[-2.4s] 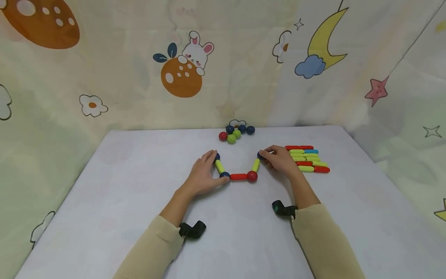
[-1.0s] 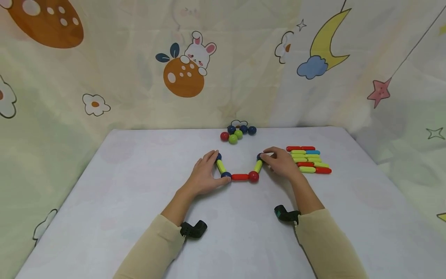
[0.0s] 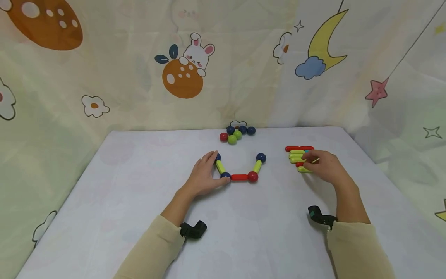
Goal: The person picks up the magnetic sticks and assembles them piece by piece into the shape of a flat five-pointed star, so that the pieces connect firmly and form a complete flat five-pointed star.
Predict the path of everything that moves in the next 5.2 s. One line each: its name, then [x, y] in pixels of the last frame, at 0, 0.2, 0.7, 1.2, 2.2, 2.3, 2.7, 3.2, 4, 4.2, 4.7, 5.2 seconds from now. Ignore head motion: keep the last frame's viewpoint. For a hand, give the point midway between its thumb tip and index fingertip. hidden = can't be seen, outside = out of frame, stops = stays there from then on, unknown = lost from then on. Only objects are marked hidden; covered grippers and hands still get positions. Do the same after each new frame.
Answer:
lime green magnetic stick: [305, 169] [304, 169] [304, 172] [301, 167] [242, 148] [240, 148] [231, 151] [226, 153] stops
right hand: [305, 163] [307, 168] [305, 174] [300, 161] [245, 143] [242, 144] [234, 147] [229, 148] [236, 141] [237, 142] [238, 141] [237, 144]

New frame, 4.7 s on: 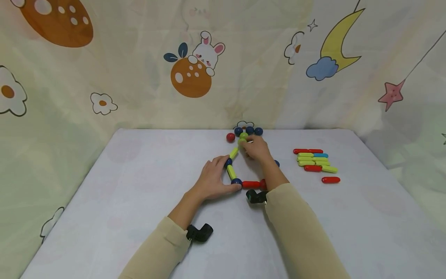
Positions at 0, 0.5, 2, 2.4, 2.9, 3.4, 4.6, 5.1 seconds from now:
dark blue magnetic ball: [277, 164] hidden [268, 160] [266, 159] stops
lime green magnetic stick: [233, 153] [233, 153] [233, 166] stops
green magnetic ball: [242, 143] [240, 146] [234, 156] [233, 156] [235, 157] stops
red magnetic stick: [331, 180] [331, 180] [331, 180] [331, 180] [331, 180] [331, 180] [330, 178] [324, 169]
right hand: [245, 141] [244, 145] [265, 159] [264, 158] [263, 158] [265, 157] [333, 181] [319, 171]

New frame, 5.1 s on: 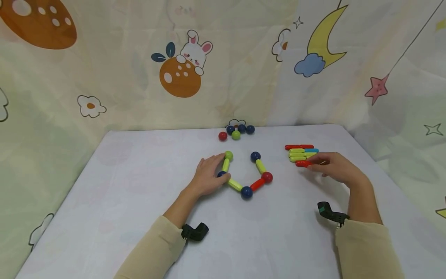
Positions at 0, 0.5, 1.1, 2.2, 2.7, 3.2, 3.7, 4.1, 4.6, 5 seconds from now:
red magnetic stick: [314, 164] [280, 150] [249, 146] [241, 156] stops
right hand: [309, 166] [281, 153] [249, 149] [242, 158] [249, 159] [248, 157] [250, 155] [258, 154] stops

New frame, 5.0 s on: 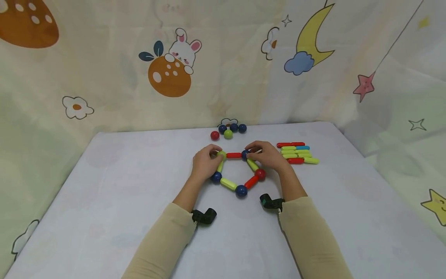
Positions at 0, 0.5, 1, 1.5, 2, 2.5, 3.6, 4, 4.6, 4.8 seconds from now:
red magnetic stick: [295, 160] [295, 160] [295, 160] [295, 160] [295, 161] [294, 162] [272, 153] [260, 155] stops
right hand: [248, 153] [254, 162] [255, 168] [255, 165] [283, 150] [299, 164] [272, 155] [260, 158] stops

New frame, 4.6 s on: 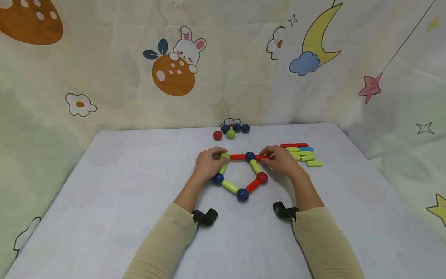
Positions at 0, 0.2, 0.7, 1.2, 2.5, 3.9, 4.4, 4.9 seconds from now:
lime green magnetic stick: [314, 164] [314, 164] [314, 164] [313, 164] [295, 162] [272, 171] stops
right hand: [262, 159] [264, 160] [291, 153] [317, 160] [298, 161] [278, 167] [279, 158] [260, 134]

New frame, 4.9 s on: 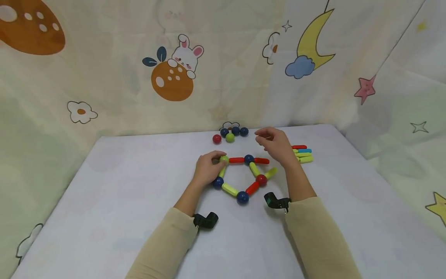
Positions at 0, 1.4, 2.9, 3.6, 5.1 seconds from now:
green magnetic ball: [230, 138] [229, 137] [233, 133] [251, 138] [276, 161]
right hand: [258, 136] [230, 134] [232, 131] [252, 138] [276, 159]

